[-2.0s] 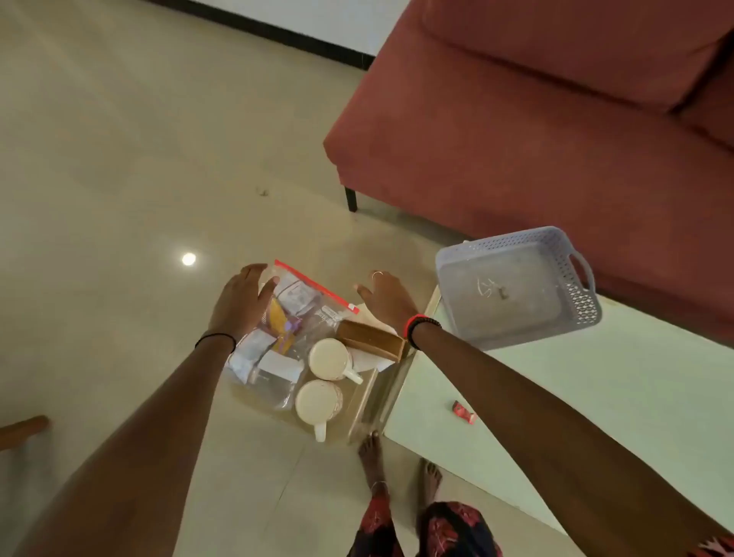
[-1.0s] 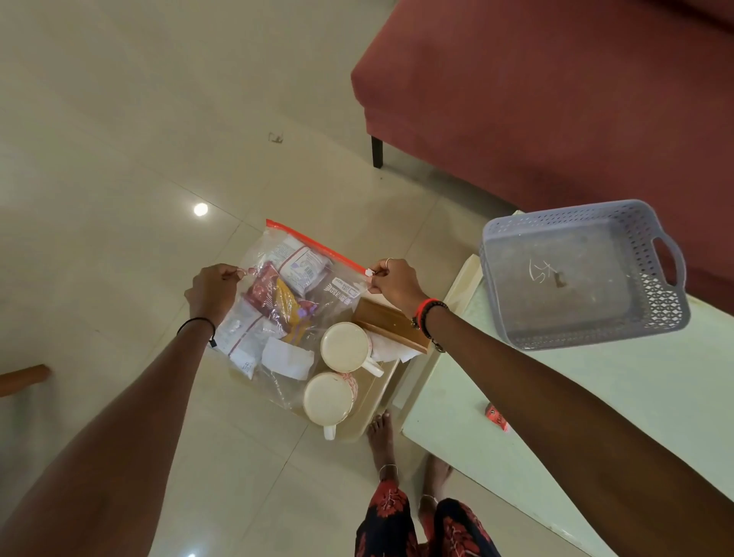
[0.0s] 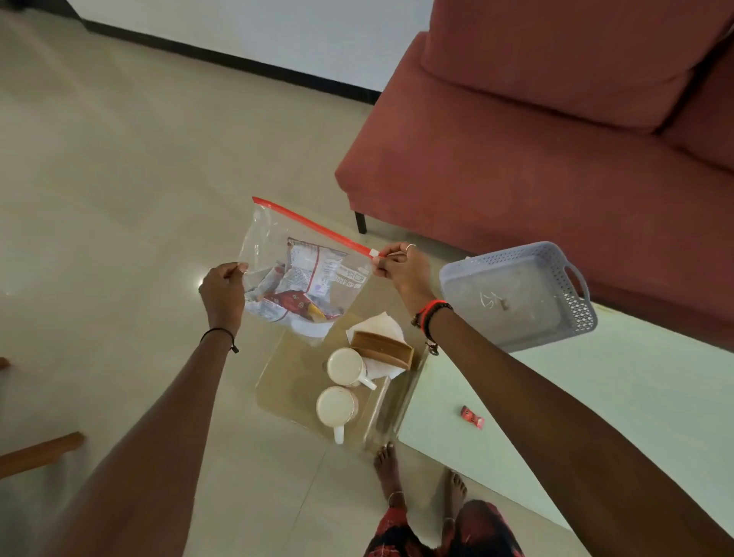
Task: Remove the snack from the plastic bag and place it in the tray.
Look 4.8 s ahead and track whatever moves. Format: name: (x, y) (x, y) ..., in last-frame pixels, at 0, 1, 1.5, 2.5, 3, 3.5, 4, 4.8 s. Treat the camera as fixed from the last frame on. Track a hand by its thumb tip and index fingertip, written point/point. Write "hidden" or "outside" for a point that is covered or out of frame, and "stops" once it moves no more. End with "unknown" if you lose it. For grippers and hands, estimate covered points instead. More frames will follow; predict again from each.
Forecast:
clear zip bag with red seal: (305, 270) (636, 381) (658, 399) (709, 391) (693, 410) (634, 404) (582, 333) (538, 279)
left hand: (241, 266)/(242, 266) (569, 337)/(571, 322) (663, 342)/(643, 338) (587, 380)/(575, 377) (620, 350)/(606, 356) (593, 334)/(588, 346) (544, 297)/(540, 305) (509, 230)/(503, 243)
right hand: (378, 260)/(382, 257) (639, 340)/(624, 336) (675, 343)/(654, 336) outside outside/(718, 336) (671, 350)/(652, 342) (531, 339)/(514, 334) (585, 265)/(581, 254)

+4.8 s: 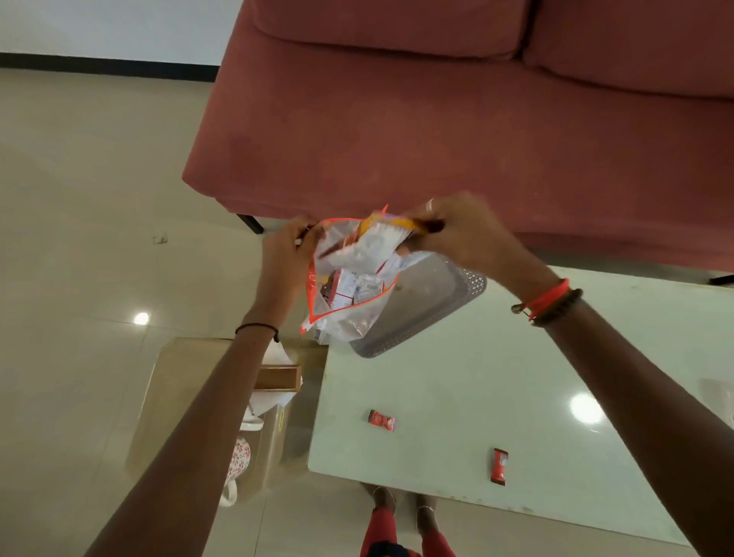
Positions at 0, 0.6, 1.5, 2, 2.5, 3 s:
clear zip bag with red seal: (353, 281) (336, 253) (362, 273) (392, 293) (400, 300) (383, 283)
white-backed snack packet with yellow edge: (369, 243) (452, 273) (467, 273) stops
left hand: (319, 223)/(321, 238) (308, 200)/(307, 217) (334, 226)/(332, 243) (363, 245)/(360, 266) (372, 247)/(369, 268) (355, 218)/(352, 236)
right hand: (398, 252)/(389, 240) (470, 275)/(470, 275) (411, 184)/(411, 187) (383, 314)/(366, 317) (389, 298)/(385, 303) (420, 217)/(401, 216)

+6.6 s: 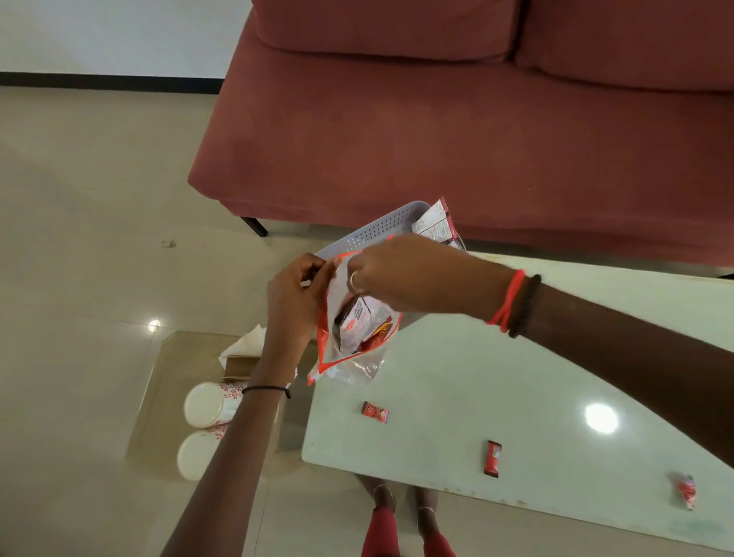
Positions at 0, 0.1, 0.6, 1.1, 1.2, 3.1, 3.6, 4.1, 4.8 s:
clear zip bag with red seal: (358, 319) (352, 316) (332, 298) (330, 275) (331, 271) (409, 308) (369, 300) (338, 284) (304, 245)
white-backed snack packet with black edge: (361, 319) (352, 308) (405, 180) (435, 264) (435, 268) stops
red and yellow aloo bhujia packet: hidden hidden hidden hidden hidden hidden (375, 316) (375, 149) (417, 231)
left hand: (329, 258)/(329, 275) (322, 256)/(322, 275) (297, 252)/(299, 267) (302, 221)/(304, 243) (303, 219)/(305, 241) (383, 250)/(376, 269) (348, 234)/(343, 255) (313, 221)/(315, 235) (278, 201)/(282, 218)
right hand: (371, 278)/(356, 285) (367, 254)/(359, 259) (443, 171)/(446, 178) (454, 252)/(455, 258) (454, 256)/(454, 260) unknown

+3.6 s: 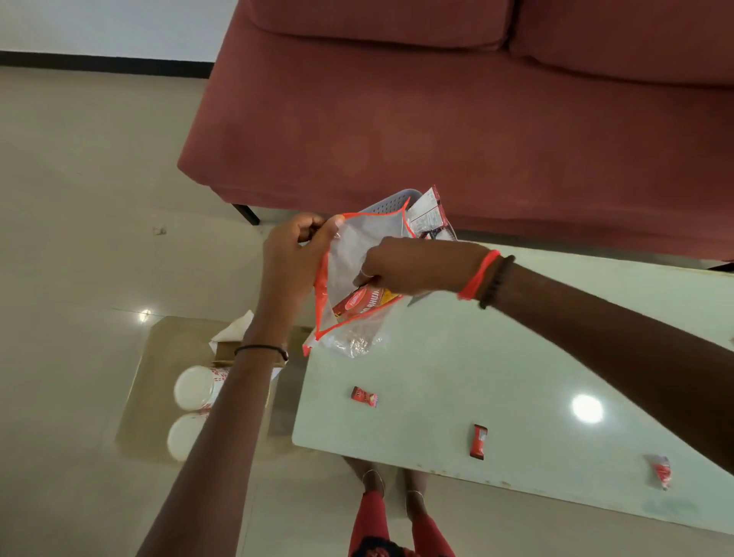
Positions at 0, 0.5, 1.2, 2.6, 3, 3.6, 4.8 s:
clear zip bag with red seal: (358, 281) (327, 266) (294, 227) (318, 267) (360, 289) (396, 309) (331, 288)
red and yellow aloo bhujia packet: (365, 300) (361, 127) (406, 217) hidden (408, 222) stops
white-backed snack packet with red and yellow front: hidden hidden (312, 259) (328, 293) (349, 335) hidden (386, 129)
left hand: (337, 216)/(332, 237) (303, 202)/(304, 216) (268, 183)/(272, 200) (292, 223)/(294, 240) (340, 243)/(339, 262) (369, 251)/(365, 267) (283, 236)/(285, 254)
right hand: (369, 276)/(355, 279) (397, 112)/(378, 116) (415, 226)/(412, 222) (320, 223)/(317, 226) unknown

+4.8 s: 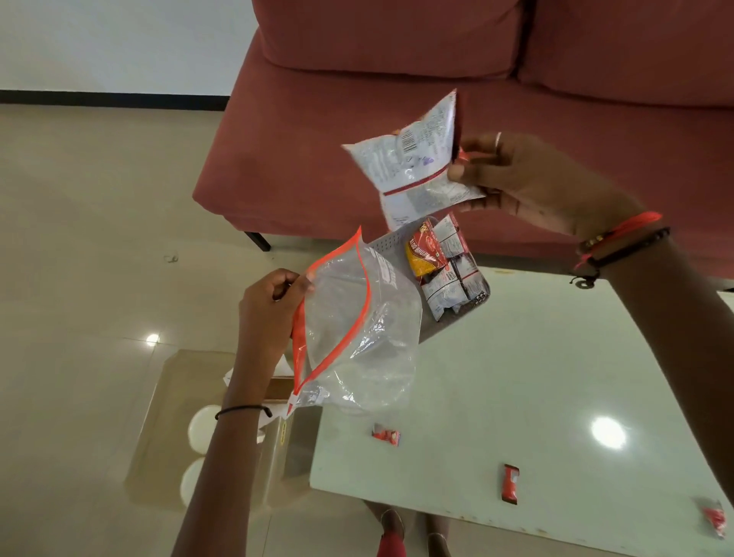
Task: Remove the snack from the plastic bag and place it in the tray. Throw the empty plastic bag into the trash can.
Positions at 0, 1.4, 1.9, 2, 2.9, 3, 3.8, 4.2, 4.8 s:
clear zip bag with red seal: (358, 327) (334, 313) (358, 325) (363, 331) (488, 437) (498, 444) outside outside outside
white-backed snack packet with red and yellow front: (413, 163) (424, 291) stops
left hand: (308, 275)/(310, 292) (285, 270)/(290, 283) (326, 277)/(329, 289) (343, 280)/(346, 293) (357, 399)/(356, 396) (448, 471)/(429, 434) outside outside outside
right hand: (451, 172)/(433, 158) (431, 290)/(441, 282) (391, 342)/(397, 262) (389, 334)/(395, 265) (524, 387)/(544, 393) (542, 400)/(566, 413) outside outside outside

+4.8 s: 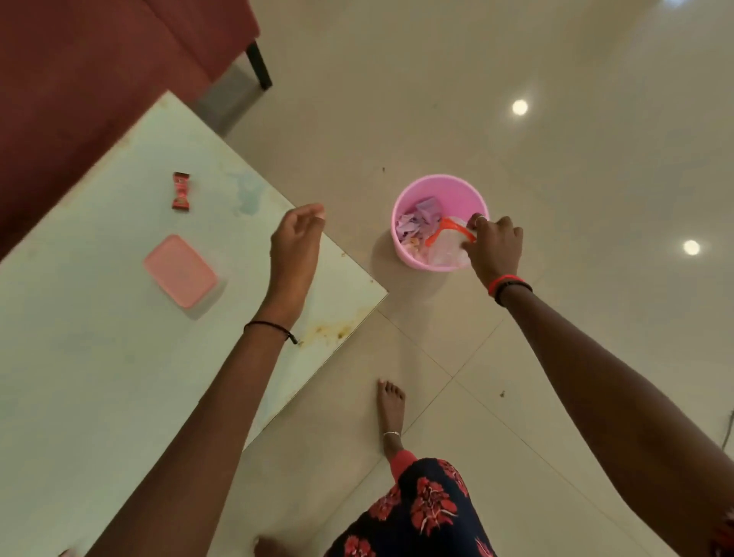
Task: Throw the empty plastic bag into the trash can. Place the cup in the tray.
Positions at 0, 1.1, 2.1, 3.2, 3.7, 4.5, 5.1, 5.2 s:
left hand: (322, 216)/(325, 207) (153, 253)/(168, 240) outside outside outside outside outside outside
right hand: (467, 246)/(473, 228) (365, 199)/(364, 172) outside outside outside outside outside outside

